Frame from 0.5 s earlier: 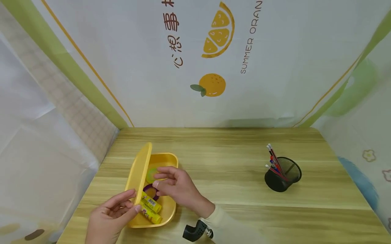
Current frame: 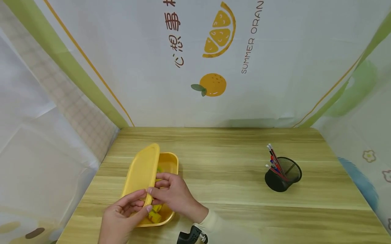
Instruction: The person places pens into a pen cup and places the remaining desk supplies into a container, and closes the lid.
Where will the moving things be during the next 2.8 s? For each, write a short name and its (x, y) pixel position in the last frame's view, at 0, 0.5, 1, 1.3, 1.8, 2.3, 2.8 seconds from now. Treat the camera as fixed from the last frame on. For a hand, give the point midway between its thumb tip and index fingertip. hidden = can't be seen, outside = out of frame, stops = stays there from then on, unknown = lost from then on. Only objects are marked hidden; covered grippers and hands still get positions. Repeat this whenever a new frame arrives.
yellow plastic container lid: (142, 180) (142, 183) (139, 185) (140, 185) (143, 187) (147, 187) hidden
left hand: (145, 199) (136, 197) (109, 193) (113, 191) (116, 192) (120, 192) unknown
right hand: (144, 184) (147, 185) (153, 186) (157, 186) (161, 186) (165, 187) unknown

